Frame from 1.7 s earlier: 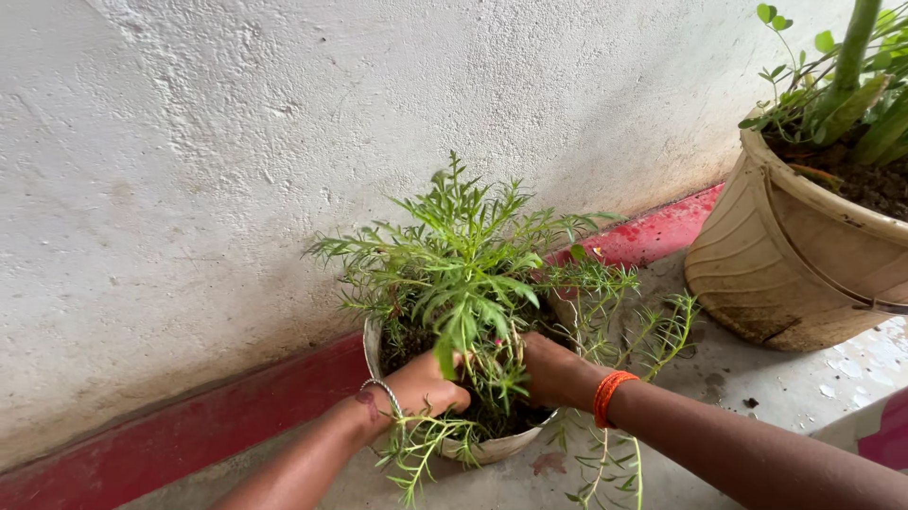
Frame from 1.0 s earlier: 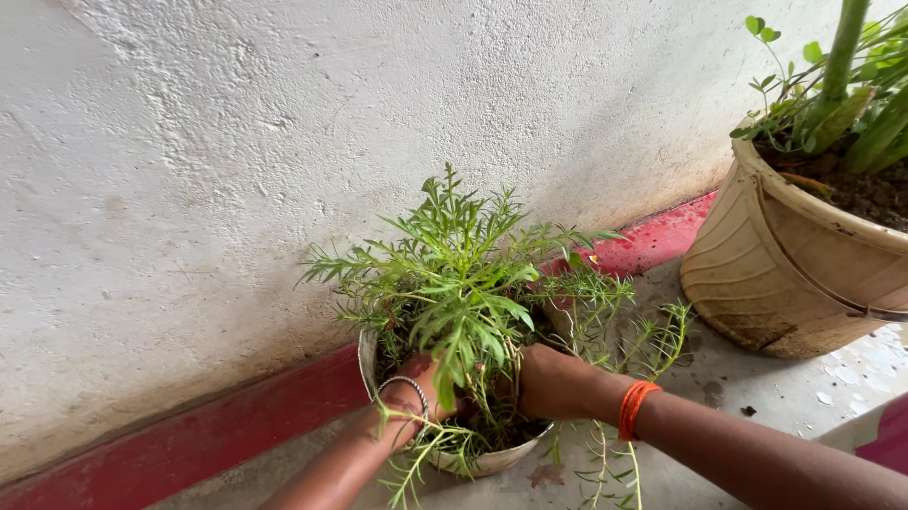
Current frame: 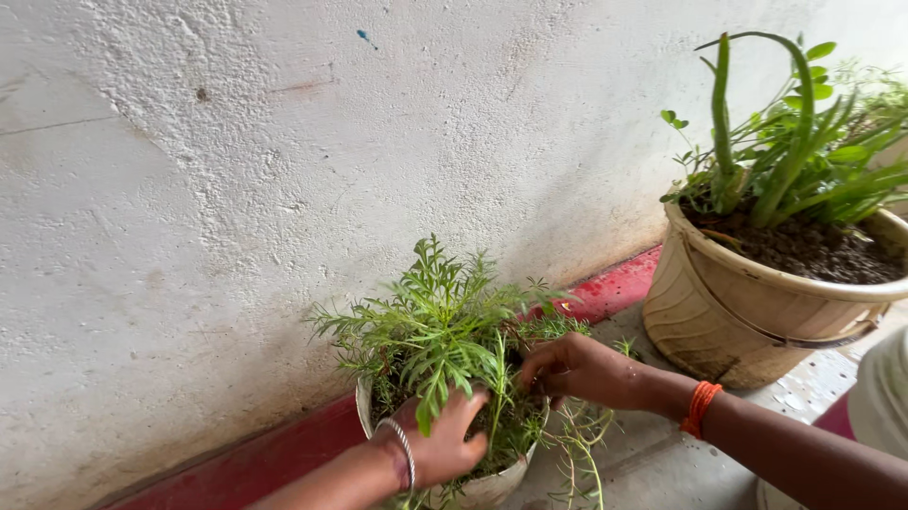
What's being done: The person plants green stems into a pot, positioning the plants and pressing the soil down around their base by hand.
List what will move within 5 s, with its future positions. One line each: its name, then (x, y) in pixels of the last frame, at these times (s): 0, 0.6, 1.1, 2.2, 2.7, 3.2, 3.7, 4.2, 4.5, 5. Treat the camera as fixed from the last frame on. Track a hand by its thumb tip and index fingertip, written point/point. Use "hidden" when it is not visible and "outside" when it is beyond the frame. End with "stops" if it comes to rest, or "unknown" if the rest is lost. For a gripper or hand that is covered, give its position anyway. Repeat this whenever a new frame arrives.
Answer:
leafy green marigold plant: (443, 329) (443, 329) (443, 329) (443, 329) (443, 329) (451, 331) (446, 326) (445, 325) (447, 330) (475, 317)
bunch of thin needle-leaved stems: (349, 331) (349, 331) (349, 331) (349, 331) (363, 322) (355, 324) (350, 325) (357, 319) stops
long trailing succulent stems: (508, 411) (572, 421) (518, 445) (431, 469) stops
left hand: (480, 435)/(479, 402) (560, 433)/(571, 412) (496, 376)/(519, 371) (485, 411)/(491, 399) (406, 367)/(425, 345) (390, 370)/(392, 357) (384, 369)/(380, 366) (391, 360)/(388, 347) (398, 372)/(399, 332) (391, 339)/(383, 339)
right hand: (543, 392)/(525, 396) (596, 362)/(576, 353) (564, 467)/(541, 400) (531, 384)/(514, 367) (503, 398)/(485, 391) (456, 428)/(445, 407) (436, 395)/(425, 378) (428, 407)/(418, 385) (432, 405)/(417, 394) (443, 389)/(434, 367)

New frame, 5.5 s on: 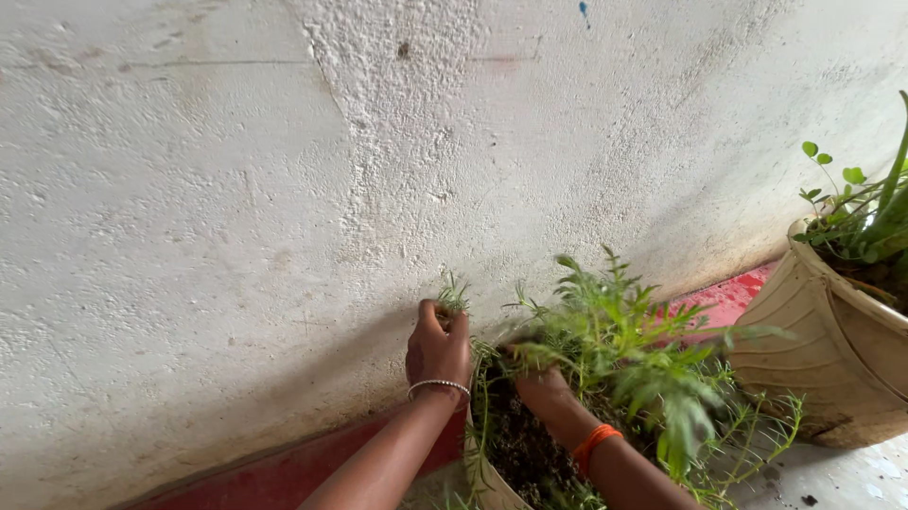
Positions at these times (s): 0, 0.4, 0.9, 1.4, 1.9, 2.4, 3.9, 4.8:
leafy green marigold plant: (627, 347) (652, 352) (610, 350) (611, 350) (621, 347) (604, 350) (611, 352) (611, 352)
bunch of thin needle-leaved stems: (451, 305) (457, 321) (443, 325) (443, 329) (441, 325) (442, 325) (486, 333) (443, 355)
left hand: (467, 318)/(450, 315) (469, 349)/(466, 336) (467, 339)/(458, 341) (468, 342)/(458, 342) (470, 340)/(461, 342) (465, 341)/(455, 341) (493, 330)/(496, 330) (536, 401)/(536, 405)
right hand: (515, 372)/(506, 355) (540, 370)/(535, 342) (520, 420)/(515, 392) (535, 432)/(526, 416) (519, 415)/(513, 404) (515, 410)/(515, 395) (537, 373)/(523, 355) (603, 437)/(595, 425)

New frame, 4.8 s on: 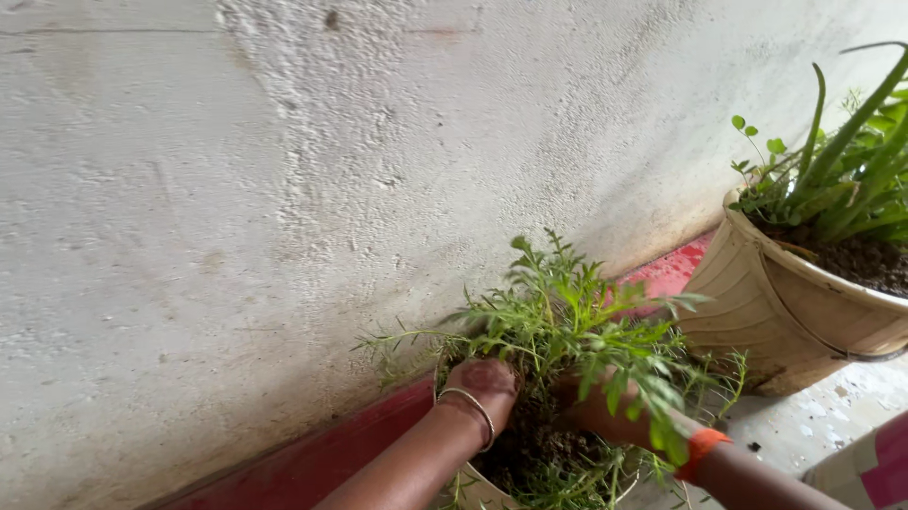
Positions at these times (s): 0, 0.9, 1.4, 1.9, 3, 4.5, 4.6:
left hand: (500, 388)/(501, 391) (481, 367)/(474, 358) (483, 392)/(477, 382) (524, 410)/(524, 406) (565, 421)/(552, 394) (468, 418)/(474, 393) (472, 415)/(477, 401)
right hand: (568, 416)/(559, 406) (587, 423)/(574, 396) (579, 411)/(567, 391) (588, 382)/(569, 356) (593, 402)/(594, 388) (530, 420)/(510, 393) (529, 425)/(509, 398)

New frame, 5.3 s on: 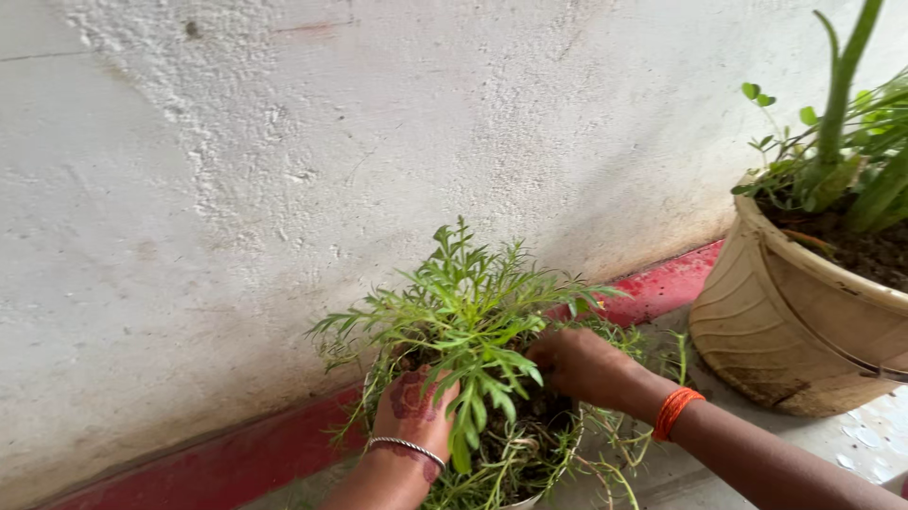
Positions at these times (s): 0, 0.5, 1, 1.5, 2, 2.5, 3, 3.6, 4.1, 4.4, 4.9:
leafy green marigold plant: (468, 323) (468, 323) (463, 315) (475, 324) (475, 326) (479, 316) (486, 318) (492, 322) (487, 324) (488, 324) (480, 324)
left hand: (448, 392)/(449, 383) (455, 418)/(438, 396) (417, 409)/(421, 400) (420, 398)/(424, 398) (424, 390)/(428, 381) (433, 407)/(435, 389) (438, 386)/(438, 385) (441, 401)/(440, 364) (444, 382)/(452, 368) (451, 374)/(452, 363) (450, 374)/(449, 371)
right hand: (536, 388)/(528, 370) (519, 395)/(509, 375) (471, 421)/(457, 384) (483, 438)/(459, 421) (514, 385)/(503, 373) (518, 398)/(501, 366) (508, 395)/(500, 361) (517, 382)/(504, 360) (507, 372)/(498, 362) (512, 381)/(499, 362) (504, 380)/(491, 362)

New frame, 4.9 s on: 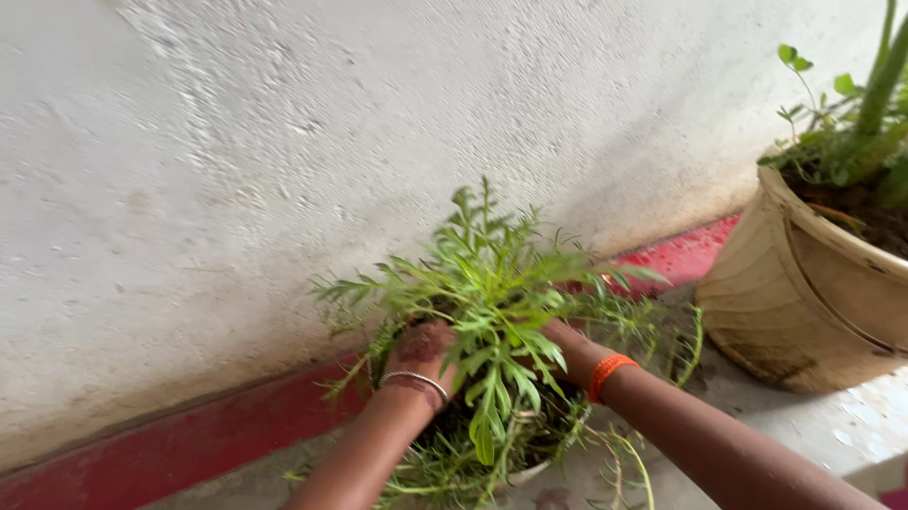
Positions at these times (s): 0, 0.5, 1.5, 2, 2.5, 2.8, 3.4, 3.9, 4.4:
leafy green marigold plant: (487, 300) (460, 296) (487, 304) (490, 303) (494, 292) (499, 303) (495, 304) (484, 299) (481, 292)
left hand: (451, 351)/(451, 348) (414, 361)/(413, 354) (447, 343)/(446, 332) (445, 375)/(459, 339) (435, 386)/(440, 361) (440, 385)/(440, 361) (434, 360)/(433, 347) (426, 368)/(428, 351) (425, 378)/(443, 345)
right hand: (507, 358)/(494, 340) (504, 348)/(492, 326) (503, 374)/(501, 341) (514, 387)/(504, 358) (464, 399)/(458, 373) (471, 398)/(464, 362) (527, 379)/(527, 353) (486, 391)/(480, 362) (483, 387)/(481, 359)

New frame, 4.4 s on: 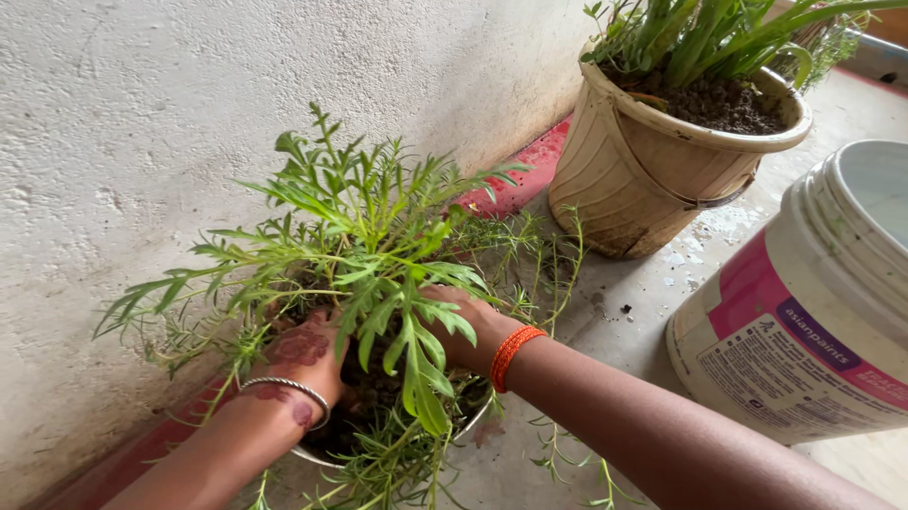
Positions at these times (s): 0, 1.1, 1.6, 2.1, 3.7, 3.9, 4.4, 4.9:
leafy green marigold plant: (372, 252) (387, 270) (392, 274) (399, 266) (388, 269) (385, 271) (392, 271) (386, 255)
left hand: (335, 367)/(344, 324) (336, 323)/(337, 320) (340, 331)/(336, 318) (309, 322)/(320, 309) (325, 315)/(318, 317) (343, 310)/(343, 313) (324, 303)/(326, 303) (350, 318)/(345, 317)
right hand: (406, 351)/(395, 323) (405, 327)/(393, 311) (418, 335)/(408, 315) (424, 316)/(420, 302) (413, 317)/(400, 312) (410, 320)/(396, 311) (426, 306)/(416, 297) (417, 326)/(399, 308)

